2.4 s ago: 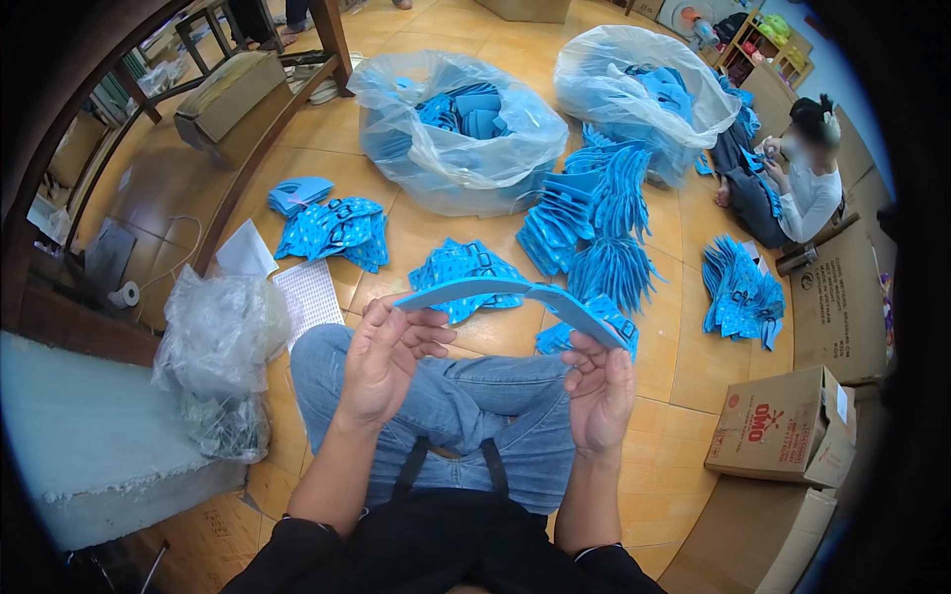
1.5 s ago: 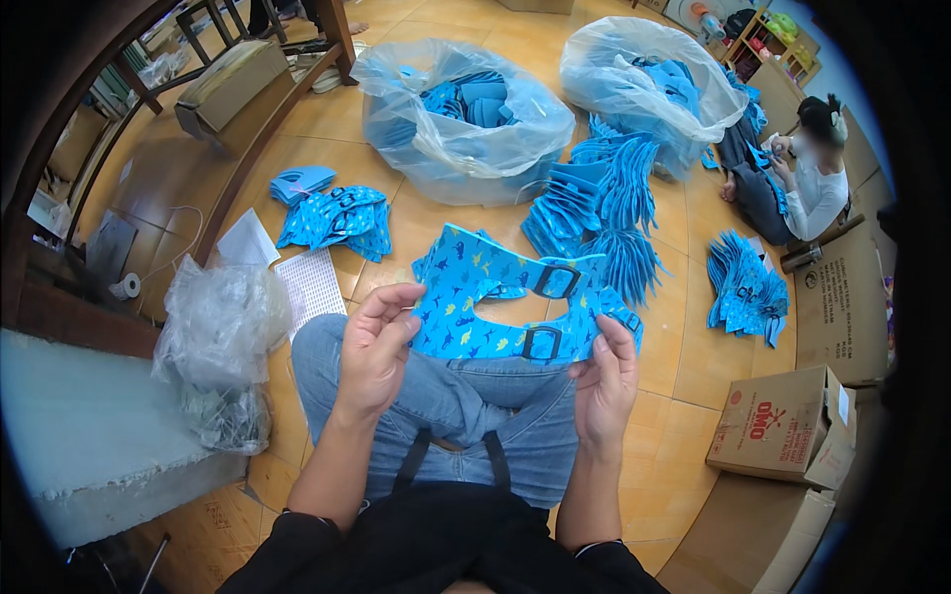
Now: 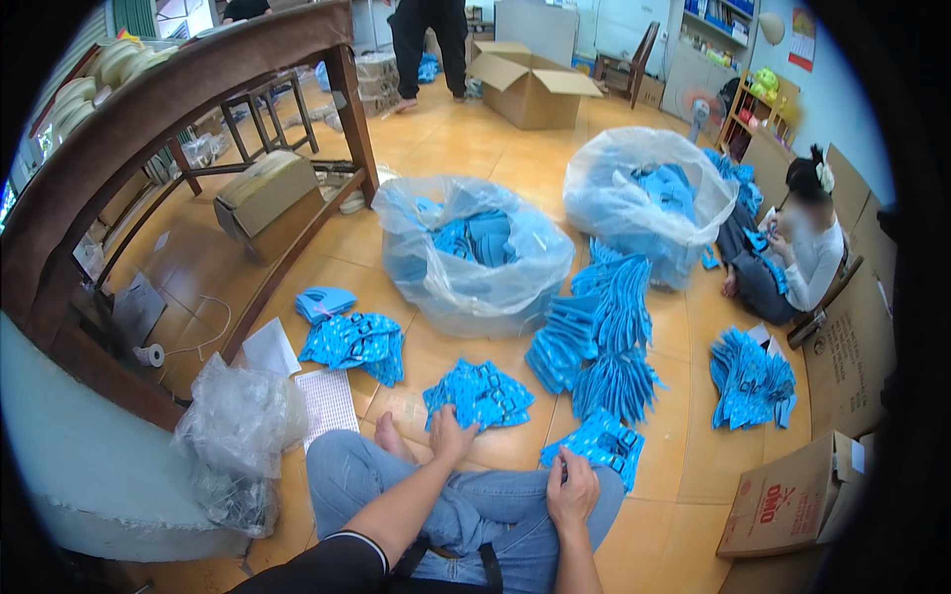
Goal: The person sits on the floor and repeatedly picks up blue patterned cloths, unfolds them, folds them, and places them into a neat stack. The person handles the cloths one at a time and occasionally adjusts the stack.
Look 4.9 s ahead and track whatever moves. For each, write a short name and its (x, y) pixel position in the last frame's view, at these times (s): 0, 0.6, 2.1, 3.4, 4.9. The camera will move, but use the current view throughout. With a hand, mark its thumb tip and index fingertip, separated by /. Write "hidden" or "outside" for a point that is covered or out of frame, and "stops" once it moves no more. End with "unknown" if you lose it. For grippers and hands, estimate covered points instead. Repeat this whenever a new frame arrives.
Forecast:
blue patterned cloth with buckles: (475, 396) (519, 426) (488, 486) (504, 424) (498, 493)
left hand: (475, 430)/(450, 414) (477, 447)/(484, 437) (459, 465)/(430, 416) (393, 438)/(429, 435) (478, 480)/(493, 484)
right hand: (563, 465)/(568, 455) (577, 451)/(582, 435) (518, 492)/(536, 488) (592, 478)/(571, 459) (541, 480)/(520, 484)

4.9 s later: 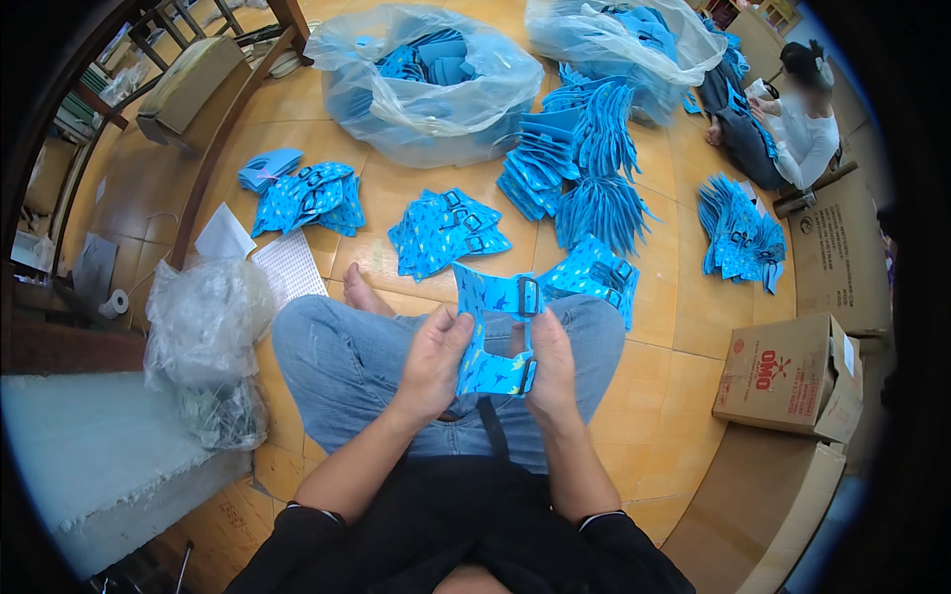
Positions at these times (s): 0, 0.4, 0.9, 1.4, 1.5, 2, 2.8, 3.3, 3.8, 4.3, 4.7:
blue patterned cloth with buckles: (490, 333) (493, 295) (483, 280) (533, 254) (578, 245) (596, 276) stops
blue patterned cloth with buckles: (447, 230) (447, 230) (447, 230) (447, 230) (447, 230) (447, 230) (447, 231) (464, 223) (462, 286) stops
left hand: (465, 318)/(483, 321) (419, 288)/(425, 301) (405, 278)/(413, 273) (416, 286)/(416, 270) (411, 285)/(411, 269) (416, 279)/(416, 266) (440, 261)/(417, 258) (443, 244)/(440, 234) (393, 311)/(388, 272) (421, 346)/(388, 273) (413, 344)/(375, 269)
right hand: (539, 312)/(514, 318) (590, 300)/(579, 301) (572, 298)/(569, 276) (610, 286)/(607, 270) (640, 286)/(636, 273) (635, 309)/(639, 305) (517, 296)/(521, 286) (526, 287)/(528, 280) (547, 308)/(539, 279) (538, 319)/(551, 274) (535, 329)/(557, 277)

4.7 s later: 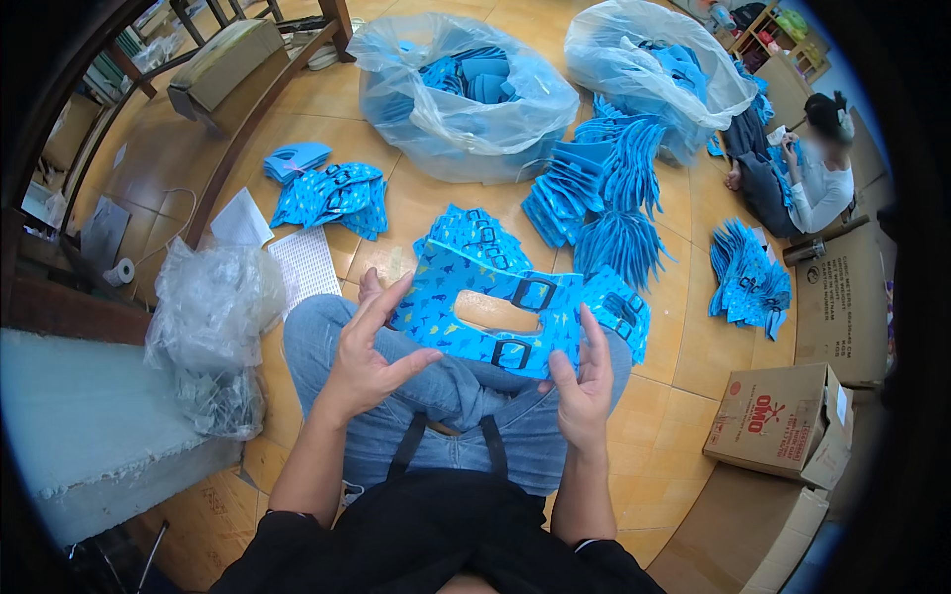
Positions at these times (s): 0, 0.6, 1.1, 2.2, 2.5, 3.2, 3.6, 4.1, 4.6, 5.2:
blue patterned cloth with buckles: (490, 309) (491, 344) (486, 300) (482, 333) (473, 348) (507, 313) (627, 299) (613, 307) stops
blue patterned cloth with buckles: (474, 235) (474, 235) (474, 235) (474, 235) (474, 235) (474, 235) (474, 235) (474, 235) (474, 235) (505, 256)
left hand: (431, 356)/(403, 277) (427, 348)/(401, 281) (426, 341)/(409, 308) (405, 342)/(396, 287) (441, 329)/(450, 292) (420, 315)/(426, 304) (430, 314)/(435, 304) (453, 282)/(436, 262) (447, 285)/(423, 271) (447, 275)/(426, 267)
right hand: (553, 355)/(578, 307) (546, 369)/(575, 324) (575, 361)/(563, 319) (558, 361)/(559, 312) (536, 351)/(513, 350) (596, 332)/(581, 327) (670, 334)/(659, 331) (609, 332)/(613, 327) (578, 327)/(581, 321) (579, 326)/(582, 320)

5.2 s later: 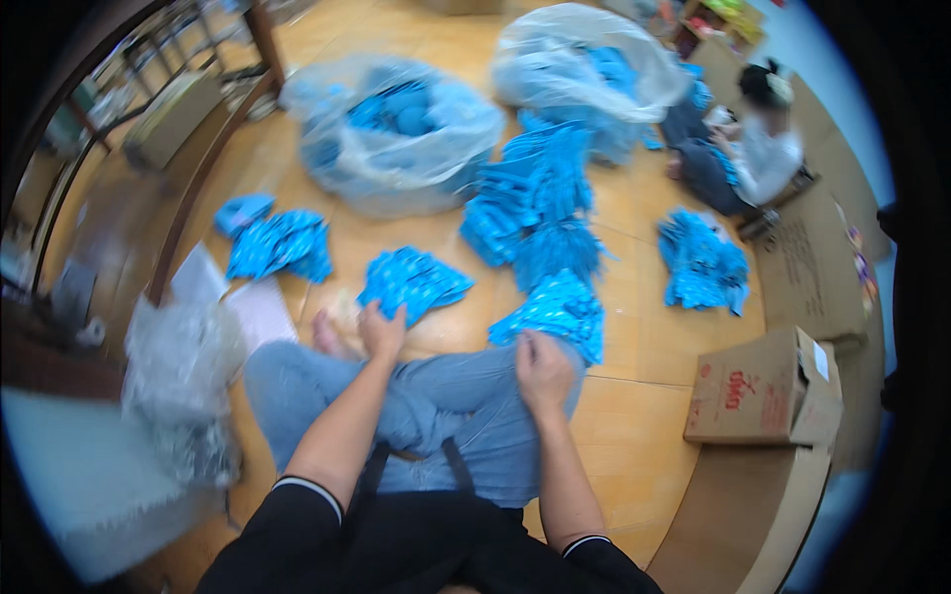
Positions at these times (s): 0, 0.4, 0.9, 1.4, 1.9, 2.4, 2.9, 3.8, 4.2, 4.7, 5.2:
blue patterned cloth with buckles: (410, 285) (418, 276) (436, 338) (427, 355) (422, 355) (426, 325) (435, 312) (431, 336) (448, 342) (555, 312) (555, 312)
left hand: (396, 309)/(375, 303) (414, 308)/(401, 303) (376, 344)/(373, 319) (385, 341)/(359, 308) (382, 351)/(356, 325) (396, 383)/(359, 296) (328, 333)/(355, 324) (379, 347)/(373, 307) (383, 330)/(383, 315) (418, 316)/(401, 294) (402, 315)/(390, 300)
right hand: (523, 339)/(526, 333) (521, 339)/(525, 335) (495, 347)/(500, 318) (495, 370)/(509, 357) (497, 369)/(514, 357) (539, 342)/(514, 324) (550, 349)/(510, 338) (513, 362)/(510, 345) (533, 356)/(538, 338) (604, 340)/(610, 335) (594, 344)/(602, 333)

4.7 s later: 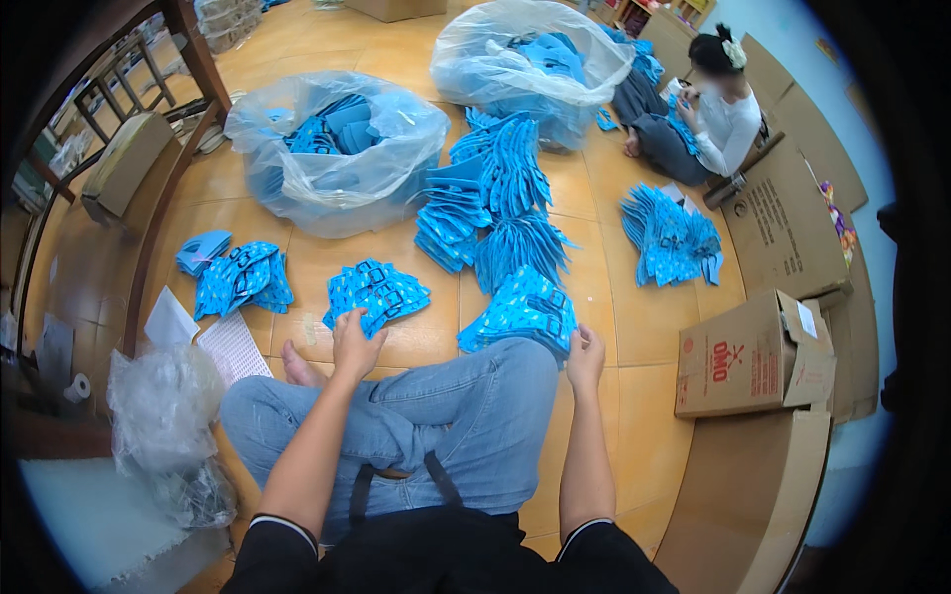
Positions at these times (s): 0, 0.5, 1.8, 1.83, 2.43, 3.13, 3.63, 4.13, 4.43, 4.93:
blue patterned cloth with buckles: (374, 294) (369, 293) (379, 360) (379, 363) (405, 383) (411, 378) (404, 379) (385, 353) (390, 345) (400, 334)
left hand: (384, 333)/(364, 313) (370, 334)/(355, 320) (322, 375)/(316, 355) (322, 378)/(316, 358) (344, 365)/(354, 370) (338, 378)/(337, 366) (329, 377)/(324, 365) (271, 373)/(310, 347) (282, 373)/(315, 347) (325, 392)/(316, 348)
right hand: (577, 332)/(583, 325) (564, 340)/(571, 327) (457, 356)/(455, 324) (452, 361)/(453, 325) (470, 358)/(458, 363) (482, 366)/(477, 354) (479, 373)/(484, 339) (511, 355)/(475, 355) (516, 355)/(478, 357) (494, 358)/(489, 334)

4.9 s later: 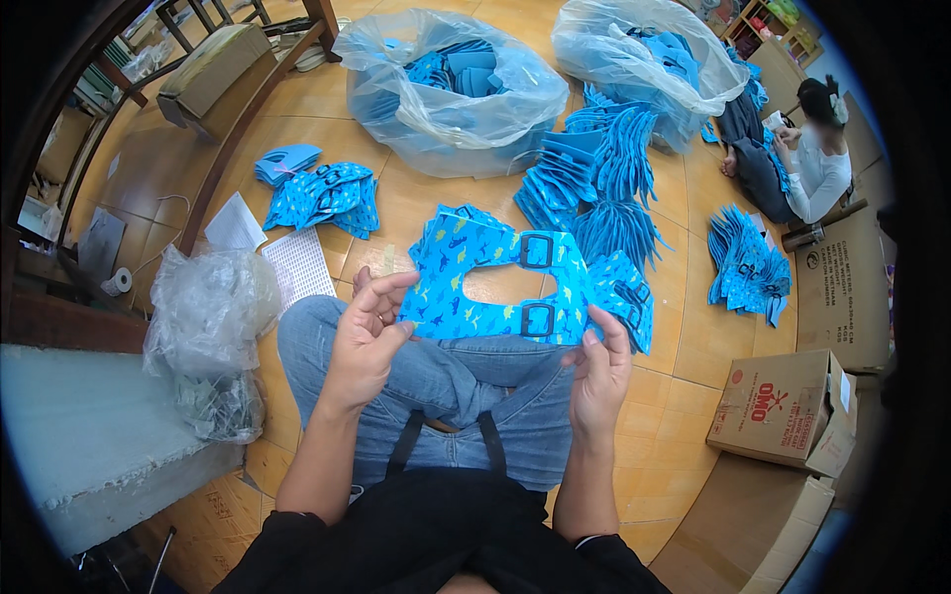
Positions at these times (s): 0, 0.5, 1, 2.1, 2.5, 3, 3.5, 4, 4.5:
blue patterned cloth with buckles: (498, 285) (496, 283) (497, 283) (607, 295) stops
blue patterned cloth with buckles: (465, 238) (465, 238) (465, 238) (465, 238) (465, 238) (465, 238) (452, 241) (456, 232) (462, 285)
left hand: (412, 326)/(414, 278) (410, 327)/(413, 276) (408, 325)/(410, 276) (451, 286)/(433, 260) (443, 284)/(433, 265) (429, 279)/(415, 273) (445, 277)/(419, 274) (441, 263)/(433, 251) (391, 326)/(397, 300)
right hand: (590, 331)/(589, 307) (590, 332)/(592, 308) (591, 330)/(591, 306) (572, 315)/(575, 310) (574, 316)/(576, 310) (579, 313)/(581, 307) (578, 314)/(580, 308) (577, 314)/(581, 308) (545, 326)/(542, 300)

